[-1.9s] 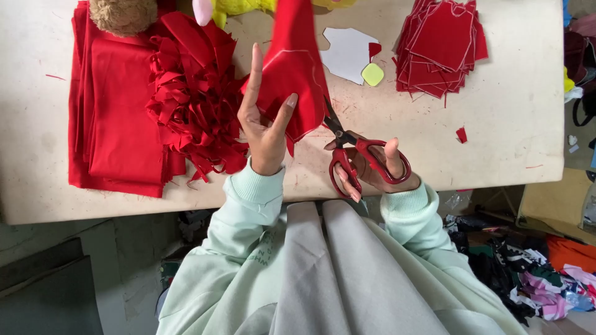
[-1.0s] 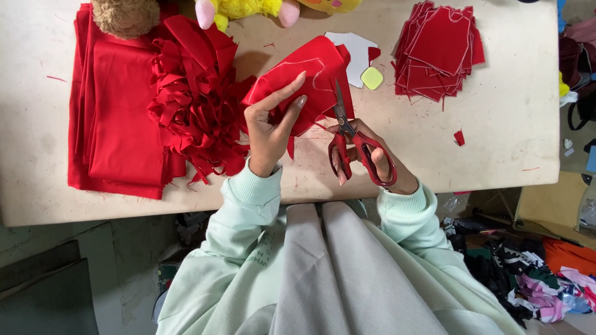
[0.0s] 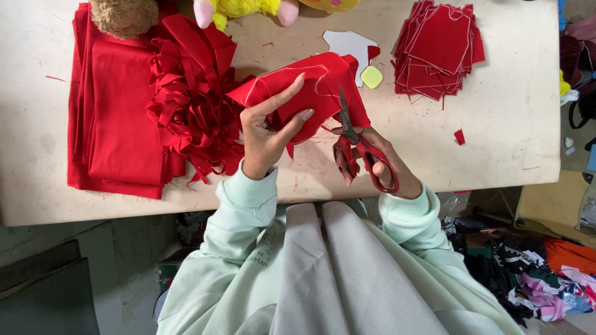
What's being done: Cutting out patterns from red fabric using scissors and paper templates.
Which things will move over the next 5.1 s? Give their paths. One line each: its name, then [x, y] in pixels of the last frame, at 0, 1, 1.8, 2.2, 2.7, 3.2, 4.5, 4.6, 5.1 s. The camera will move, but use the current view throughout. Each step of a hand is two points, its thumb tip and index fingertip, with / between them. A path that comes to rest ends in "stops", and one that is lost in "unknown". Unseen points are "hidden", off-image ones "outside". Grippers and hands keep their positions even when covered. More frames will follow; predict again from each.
red fabric piece with chalk outline: [304, 93] [301, 94] [300, 94] [299, 93] [303, 105] [309, 110] stops
red-handled scissors: [354, 138] [355, 138] [355, 138] [354, 138] [367, 154] [371, 149] stops
left hand: [315, 112]/[300, 78] [313, 114]/[297, 79] [310, 111]/[294, 76] [310, 111]/[295, 74] [308, 124]/[308, 84] [311, 130]/[316, 90] [305, 130]/[312, 90] [308, 132]/[315, 91] [309, 132]/[318, 91]
right hand: [377, 171]/[332, 133] [380, 174]/[334, 131] [369, 167]/[338, 132] [365, 165]/[339, 134] [386, 182]/[353, 158] [392, 174]/[359, 153] [393, 174]/[364, 149] stops

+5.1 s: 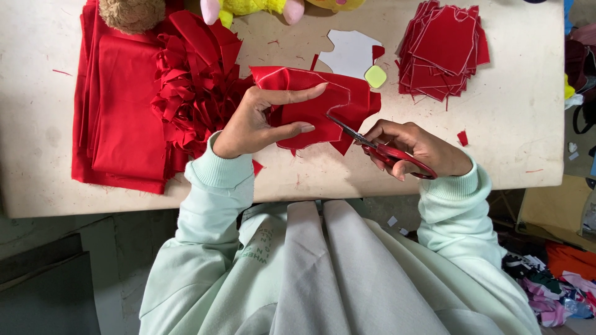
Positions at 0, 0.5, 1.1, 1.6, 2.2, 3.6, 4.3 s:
red fabric piece with chalk outline: [315, 108] [316, 109] [317, 109] [317, 110] [316, 111] [313, 104] [310, 92]
red-handled scissors: [376, 148] [374, 147] [374, 148] [374, 148] [372, 151] [370, 145] [367, 138]
left hand: [312, 130]/[322, 89] [317, 133]/[326, 91] [316, 134]/[325, 92] [318, 136]/[328, 92] [317, 135]/[328, 93] [319, 124]/[324, 83] [315, 99]/[311, 67]
right hand: [394, 176]/[364, 148] [396, 173]/[360, 148] [399, 175]/[358, 150] [403, 178]/[360, 150] [401, 180]/[359, 150] [402, 174]/[357, 150] [391, 164]/[357, 145]

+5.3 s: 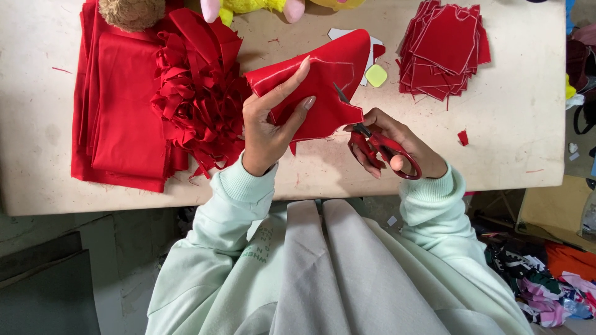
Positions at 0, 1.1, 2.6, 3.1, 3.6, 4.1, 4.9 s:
left hand: [311, 96]/[305, 65] [312, 101]/[298, 68] [314, 107]/[288, 73] [315, 112]/[284, 79] [309, 126]/[291, 104] stops
right hand: [396, 165]/[363, 141] [393, 159]/[348, 118] [384, 145]/[348, 94] [381, 139]/[348, 95] [365, 150]/[336, 105] [365, 142]/[337, 105] [357, 138]/[336, 101]

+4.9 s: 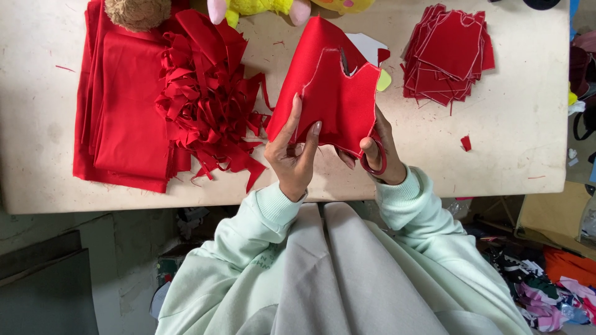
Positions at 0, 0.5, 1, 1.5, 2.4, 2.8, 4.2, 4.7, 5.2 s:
red fabric piece with chalk outline: [326, 89] [327, 90] [331, 95] [331, 92] [311, 96] [314, 96] [314, 90] stops
red-handled scissors: [374, 145] [374, 146] [378, 147] [370, 142] [374, 127] stops
left hand: [316, 129]/[298, 106] [318, 129]/[299, 106] [321, 131]/[303, 108] [312, 122]/[288, 97] [302, 113]/[287, 75] [305, 112]/[290, 74] [304, 111]/[291, 72] [302, 105]/[291, 67] [304, 105]/[294, 70]
right hand: [365, 143]/[343, 105] [363, 140]/[339, 107] [369, 145]/[342, 107] [359, 137]/[349, 95] [391, 157]/[359, 126] [391, 156]/[361, 126] [384, 152]/[360, 123] [386, 152]/[368, 128] [383, 151]/[366, 126]

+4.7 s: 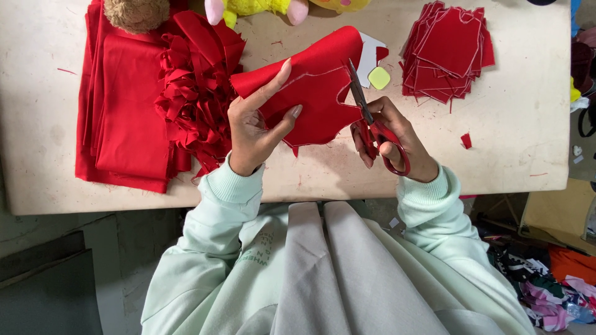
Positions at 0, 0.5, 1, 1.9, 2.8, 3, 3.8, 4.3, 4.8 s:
red fabric piece with chalk outline: [309, 88] [311, 89] [309, 87] [313, 90] [314, 91] [313, 92] [310, 114] stops
red-handled scissors: [372, 123] [370, 123] [369, 121] [372, 123] [374, 125] [375, 125] [396, 144] stops
left hand: [298, 103]/[286, 66] [300, 104]/[289, 68] [300, 103]/[287, 67] [303, 111]/[292, 73] [305, 112]/[293, 73] [304, 111]/[292, 68] [299, 133]/[308, 93] stops
right hand: [381, 150]/[364, 126] [378, 149]/[362, 124] [372, 144]/[365, 127] [383, 151]/[357, 121] [386, 152]/[360, 122] [390, 155]/[362, 123] [415, 170]/[381, 150] stops

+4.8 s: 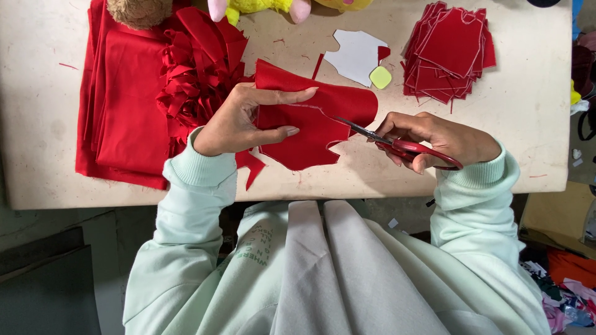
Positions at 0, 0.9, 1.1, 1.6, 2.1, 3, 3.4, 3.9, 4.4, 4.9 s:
red-handled scissors: [393, 144] [392, 145] [392, 146] [390, 147] [386, 147] [384, 147] [382, 147] [378, 143] stops
left hand: [297, 134]/[310, 92] [294, 133]/[309, 90] [296, 134]/[311, 89] [301, 135]/[317, 93] [302, 135]/[318, 91] [300, 135]/[318, 97] [302, 135]/[321, 99] [301, 130]/[319, 89] [305, 136]/[325, 94] [306, 133]/[324, 91]
right hand: [416, 168]/[383, 150] [409, 172]/[386, 150] [417, 173]/[386, 154] [415, 173]/[382, 153] [417, 172]/[378, 152] [418, 172]/[369, 149] [412, 175]/[366, 151] [413, 172]/[365, 155] stops

